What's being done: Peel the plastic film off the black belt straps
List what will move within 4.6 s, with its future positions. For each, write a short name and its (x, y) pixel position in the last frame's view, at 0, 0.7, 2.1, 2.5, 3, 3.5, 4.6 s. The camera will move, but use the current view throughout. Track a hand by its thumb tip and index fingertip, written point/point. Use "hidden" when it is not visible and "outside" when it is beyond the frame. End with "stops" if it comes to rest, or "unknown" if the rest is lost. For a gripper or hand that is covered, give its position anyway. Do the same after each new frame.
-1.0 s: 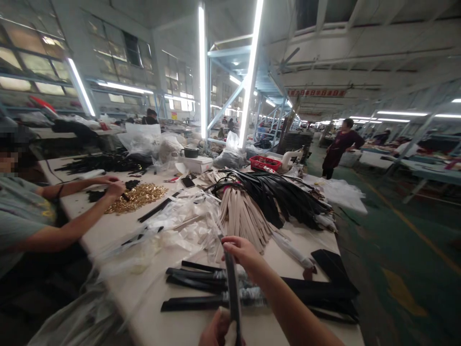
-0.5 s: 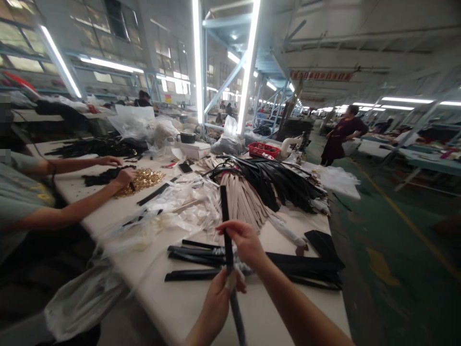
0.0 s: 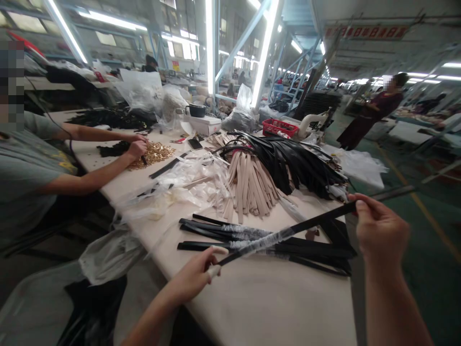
black belt strap with plastic film: (288, 233) (260, 245) hidden hidden hidden hidden hidden
black belt strap: hidden (287, 172) (241, 274) (227, 292) (238, 259) hidden (251, 281)
clear plastic film sleeve: hidden hidden (187, 224) (208, 230) (210, 243) (219, 230) (224, 243)
left hand: (219, 271)/(229, 256) (248, 252)/(249, 230) (186, 234)/(191, 234) (202, 241)/(210, 240) (216, 247)/(217, 246) (222, 246)/(227, 249) (224, 232)/(221, 238)
right hand: (366, 209)/(362, 200) (282, 183)/(282, 185) (222, 250)/(223, 252) (211, 253)/(212, 262) (225, 258)/(226, 260) unknown

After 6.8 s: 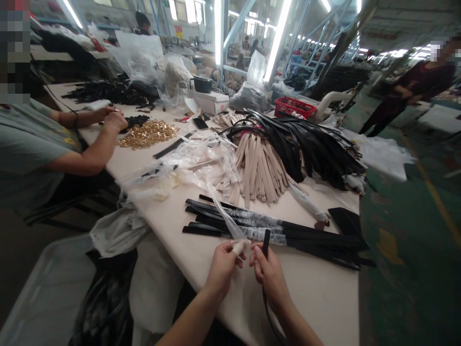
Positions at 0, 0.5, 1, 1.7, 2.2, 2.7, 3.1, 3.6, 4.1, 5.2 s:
black belt strap: (260, 263) (255, 274) (247, 266) (248, 275) (245, 265) (243, 267) (244, 267) (245, 259) (248, 261) (240, 256)
clear plastic film sleeve: (229, 221) (235, 221) (227, 222) (224, 226) (230, 229) (229, 223) (232, 225) (237, 229) (237, 227) (236, 240)
left hand: (248, 244)/(249, 247) (249, 239)/(249, 250) (239, 244)/(238, 255) (243, 254)/(243, 262) (252, 266)/(250, 278) (245, 254)/(253, 261) (239, 241)/(245, 245) (253, 271)/(258, 278) (251, 264)/(257, 271) (241, 258)/(245, 261)

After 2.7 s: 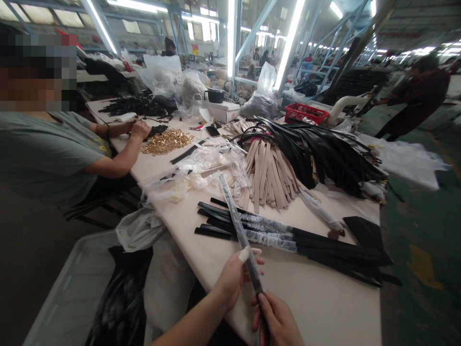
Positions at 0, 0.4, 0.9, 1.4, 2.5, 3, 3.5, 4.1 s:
black belt strap: (252, 269) (252, 269) (254, 261) (256, 264) (248, 259) (248, 272) (243, 268) (305, 232)
clear plastic film sleeve: (238, 226) (241, 228) (246, 232) (247, 230) (245, 242) (247, 261) (244, 271) (266, 234)
left hand: (254, 256)/(261, 264) (248, 243)/(254, 248) (261, 273)/(267, 281) (260, 267)/(266, 275) (249, 260)/(254, 264) (250, 269)/(251, 268) (257, 237)/(259, 244) (235, 244)/(240, 237)
right hand: (259, 291)/(250, 303) (259, 292)/(248, 304) (263, 306)/(254, 324) (262, 287)/(256, 308) (253, 294)/(247, 309) (244, 207)/(242, 217) (253, 195)/(252, 197) (372, 223)/(373, 234)

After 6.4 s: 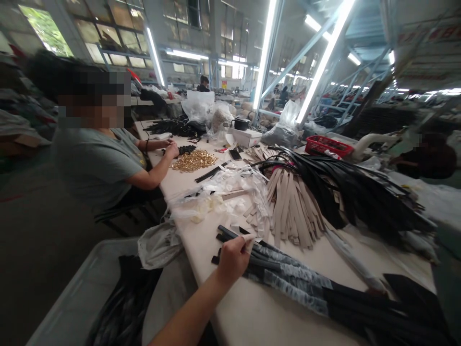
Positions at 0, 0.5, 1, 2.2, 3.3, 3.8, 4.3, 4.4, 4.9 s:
black belt strap: hidden (280, 317) outside (261, 303) (271, 315) (269, 305) (263, 302) (263, 299) (262, 309)
clear plastic film sleeve: (251, 237) (244, 255) (244, 252) (244, 251) (251, 252) (255, 251) (254, 257) stops
left hand: (250, 244)/(255, 240) (260, 293)/(260, 277) (265, 272)/(265, 275) (266, 278)/(266, 289) (287, 303)/(284, 319) (283, 298)/(291, 311) (276, 291)/(280, 296) (275, 301)/(279, 303) (277, 315)/(282, 320)

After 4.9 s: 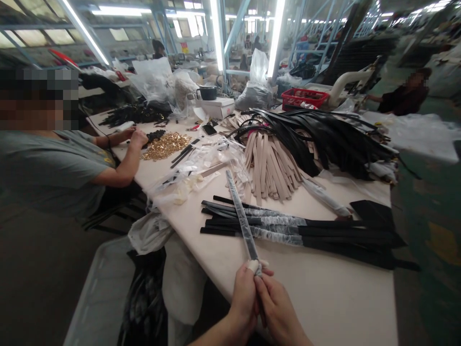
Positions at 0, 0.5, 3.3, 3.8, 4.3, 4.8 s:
black belt strap: (254, 258) (251, 255) (287, 240) hidden hidden hidden
clear plastic film sleeve: (243, 223) (243, 226) (273, 238) hidden hidden hidden
black belt strap: hidden hidden (353, 151) (338, 175) (317, 207) (287, 253)
clear plastic film sleeve: hidden hidden hidden hidden (213, 174) (254, 212)
right hand: (255, 277)/(251, 294) (255, 273)/(248, 284) (360, 160)/(367, 153) unknown

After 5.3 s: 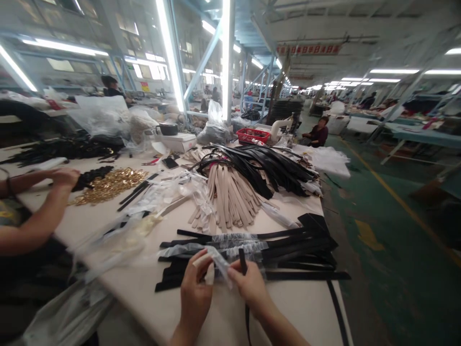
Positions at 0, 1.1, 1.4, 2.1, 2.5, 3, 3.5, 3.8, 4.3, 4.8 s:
black belt strap: (247, 303) outside outside (247, 323) (245, 301) (244, 299) (245, 291) (247, 288) (241, 280) (252, 282)
clear plastic film sleeve: (219, 262) (211, 252) (214, 251) (208, 234) (207, 225) (206, 221) (209, 221) (213, 222) (203, 221) (214, 230)
left hand: (213, 269)/(215, 259) (216, 266)/(218, 267) (217, 264)/(222, 265) (216, 243)/(219, 244) (214, 228)/(215, 230) (213, 227)/(214, 230) (216, 226)/(216, 230) (222, 232)/(222, 236) (212, 230)/(212, 233) (223, 237)/(222, 242)
right hand: (228, 270)/(230, 271) (219, 294)/(214, 313) (219, 291)/(216, 313) (219, 269)/(216, 285) (216, 249)/(214, 261) (215, 250)/(213, 263) (216, 249)/(215, 262) (219, 244)/(218, 257) (218, 245)/(217, 258) (222, 247)/(222, 258)

